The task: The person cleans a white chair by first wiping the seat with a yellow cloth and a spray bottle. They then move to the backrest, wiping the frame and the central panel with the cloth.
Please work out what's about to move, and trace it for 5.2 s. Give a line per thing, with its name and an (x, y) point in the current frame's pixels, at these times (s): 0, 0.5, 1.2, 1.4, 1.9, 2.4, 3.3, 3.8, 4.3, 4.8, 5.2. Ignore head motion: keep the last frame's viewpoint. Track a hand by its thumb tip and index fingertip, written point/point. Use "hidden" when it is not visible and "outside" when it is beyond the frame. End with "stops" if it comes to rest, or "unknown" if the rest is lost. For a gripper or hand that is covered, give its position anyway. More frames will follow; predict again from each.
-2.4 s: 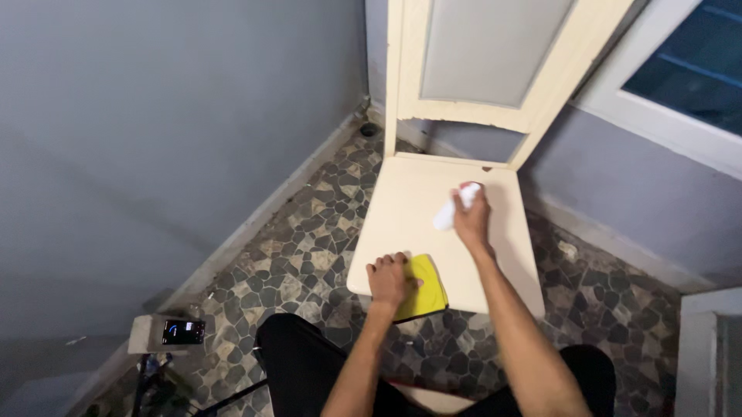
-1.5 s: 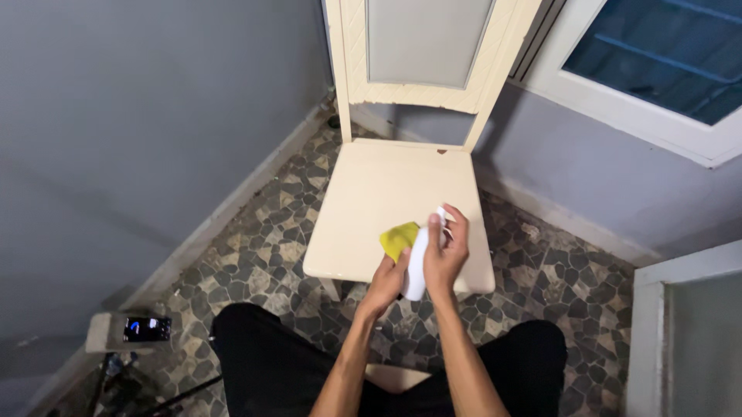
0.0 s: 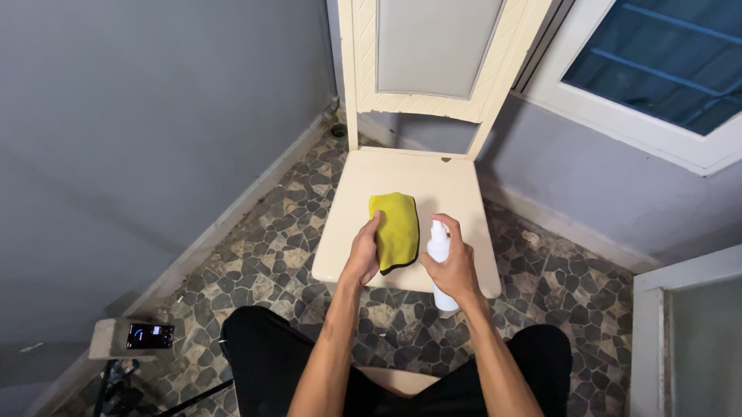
yellow cloth with black trim: (394, 232) (383, 229) (383, 232) (379, 232) (375, 216) (375, 193) (359, 160) (388, 136) (428, 121) (490, 35) outside
white spray bottle: (442, 266) (453, 277) (435, 264) (437, 263) (487, 237) (466, 217) (442, 169) (444, 158) stops
left hand: (376, 213)/(393, 214) (360, 211)/(380, 211) (362, 214)/(383, 216) (358, 214)/(380, 215) (351, 196)/(371, 196) (350, 172)/(369, 173) (337, 141)/(354, 147) (363, 114)/(380, 121) (409, 90)/(424, 97) (432, 50)/(423, 17) outside
right hand: (424, 254)/(436, 215) (435, 266)/(446, 225) (418, 250)/(431, 212) (421, 249)/(436, 208) (474, 219)/(520, 194) (448, 213)/(465, 197) (428, 183)/(441, 166) (447, 137)/(475, 122) (461, 101)/(442, 107) (518, 17)/(508, 20) (507, 26)/outside

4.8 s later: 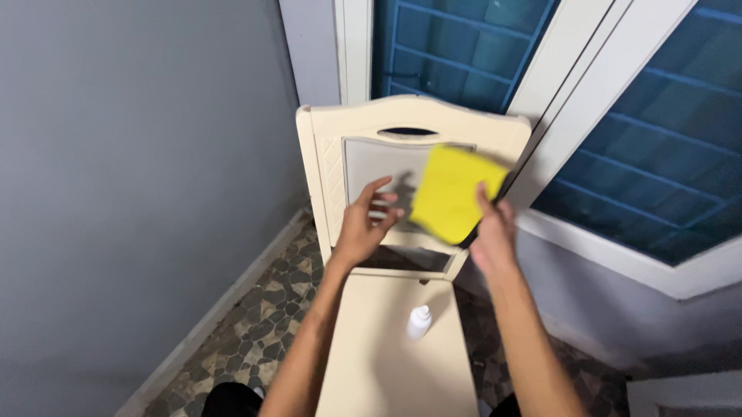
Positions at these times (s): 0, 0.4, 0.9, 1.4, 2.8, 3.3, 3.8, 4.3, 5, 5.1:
yellow cloth with black trim: (457, 195) (477, 150) (477, 155) (492, 167) (474, 236) (470, 205) (490, 186) (497, 206) (508, 169) (491, 163)
left hand: (400, 213)/(389, 180) (394, 151)/(418, 93) (396, 161)/(417, 100) (390, 193)/(405, 149) (422, 210)/(414, 144) (422, 212)/(410, 144) stops
right hand: (482, 184)/(472, 179) (472, 176)/(452, 142) (470, 185)/(457, 147) (478, 198)/(475, 158) (478, 254)/(462, 224) (451, 237)/(457, 197) (470, 217)/(471, 180) (489, 235)/(489, 199) (493, 198)/(496, 162) (477, 191)/(471, 156)

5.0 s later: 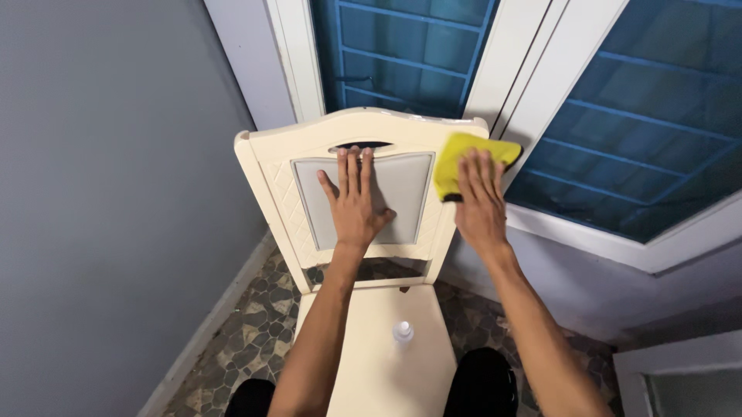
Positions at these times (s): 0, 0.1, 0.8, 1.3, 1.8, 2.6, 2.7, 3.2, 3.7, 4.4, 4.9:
yellow cloth with black trim: (473, 164) (456, 160) (429, 161) (428, 146) (460, 154) (435, 195) (437, 234) (432, 231) (443, 236) (436, 271) (396, 267)
left hand: (392, 215)/(365, 151) (392, 215)/(366, 150) (392, 215)/(367, 151) (392, 217)/(365, 151) (393, 216)/(365, 150) (392, 218)/(364, 153) (392, 219)/(364, 153) (395, 221)/(364, 155) (392, 220)/(368, 169) (350, 285)/(342, 240) (348, 287)/(336, 244)
right hand: (462, 195)/(460, 159) (445, 189)/(434, 155) (430, 190)/(415, 152) (422, 183)/(410, 143) (449, 187)/(441, 149) (431, 220)/(419, 187) (440, 253)/(423, 224) (431, 255)/(419, 223) (446, 255)/(426, 228) (444, 285)/(424, 261) (406, 279)/(383, 259)

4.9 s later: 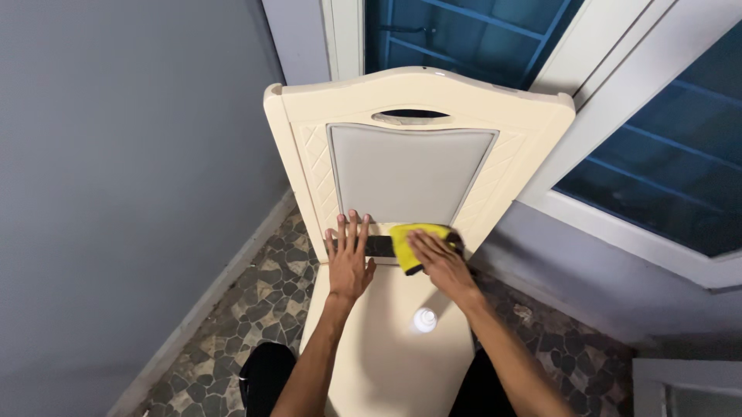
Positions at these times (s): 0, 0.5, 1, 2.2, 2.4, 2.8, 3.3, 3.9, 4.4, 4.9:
yellow cloth with black trim: (423, 247) (463, 258) (464, 254) (459, 235) (475, 245) (480, 219) (460, 146) (468, 132) (446, 123) (479, 101)
left hand: (371, 262)/(364, 216) (367, 266)/(366, 221) (376, 265)/(364, 220) (386, 262)/(363, 217) (383, 258)/(369, 219) (413, 191)/(409, 144) (417, 165)/(411, 115) (409, 134)/(371, 59) (401, 133)/(372, 63) (413, 135)/(385, 68)
right hand: (432, 260)/(411, 237) (479, 273)/(455, 246) (475, 268)/(453, 241) (473, 254)/(449, 226) (495, 259)/(468, 229) (487, 235)/(469, 202) (460, 180)/(442, 139) (472, 162)/(448, 120) (435, 153)/(423, 111) (445, 141)/(460, 85)

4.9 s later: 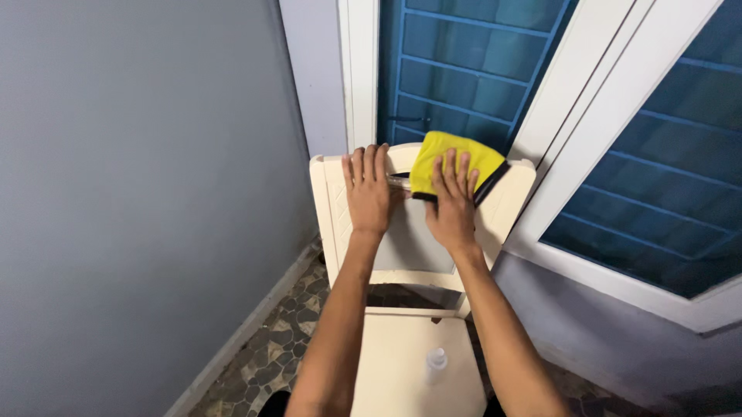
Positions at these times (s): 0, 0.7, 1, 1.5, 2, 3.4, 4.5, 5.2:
yellow cloth with black trim: (454, 168) (459, 170) (378, 161) (406, 175) (375, 172) (352, 202) (318, 211) (341, 174)
left hand: (404, 194)/(380, 145) (477, 183)/(471, 143) (393, 166)/(374, 136) (411, 193)/(419, 165) (396, 196)/(393, 159) (374, 209)/(360, 181) (339, 218)/(318, 195) (365, 160)/(355, 152)
right hand: (430, 200)/(438, 156) (488, 188)/(491, 162) (476, 178)/(484, 150) (436, 207)/(462, 151) (411, 216)/(428, 145) (410, 208)/(438, 147) stops

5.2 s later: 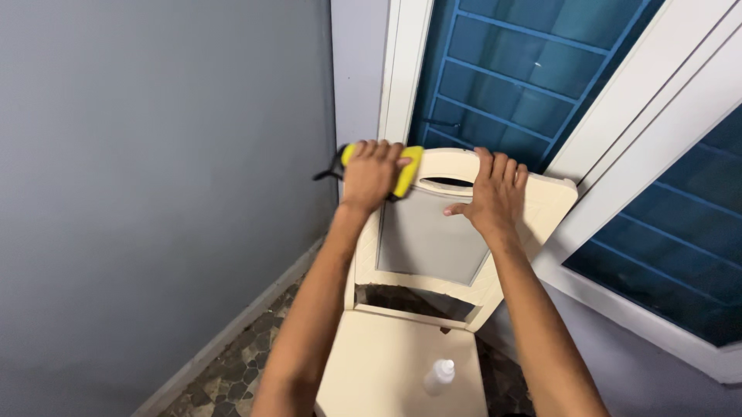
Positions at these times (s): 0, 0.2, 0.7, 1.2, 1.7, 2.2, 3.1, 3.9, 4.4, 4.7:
yellow cloth with black trim: (380, 169) (361, 166) (358, 167) (421, 166) (427, 163) (405, 169) (446, 156) (445, 157) (371, 163) (487, 172)
left hand: (407, 158)/(397, 148) (382, 161)/(375, 143) (385, 158)/(380, 148) (436, 157)/(442, 140) (434, 172)/(446, 139) (421, 163)/(421, 144) (461, 169)/(469, 146) (467, 171)/(477, 148) (392, 152)/(389, 139) (502, 173)/(511, 154)
right hand: (443, 216)/(482, 149) (442, 215)/(480, 149) (441, 215)/(477, 149) (443, 214)/(479, 148) (448, 207)/(476, 146) (444, 216)/(486, 150) (471, 179)/(495, 130) (469, 190)/(497, 136) (480, 213)/(519, 142) (512, 225)/(551, 174)

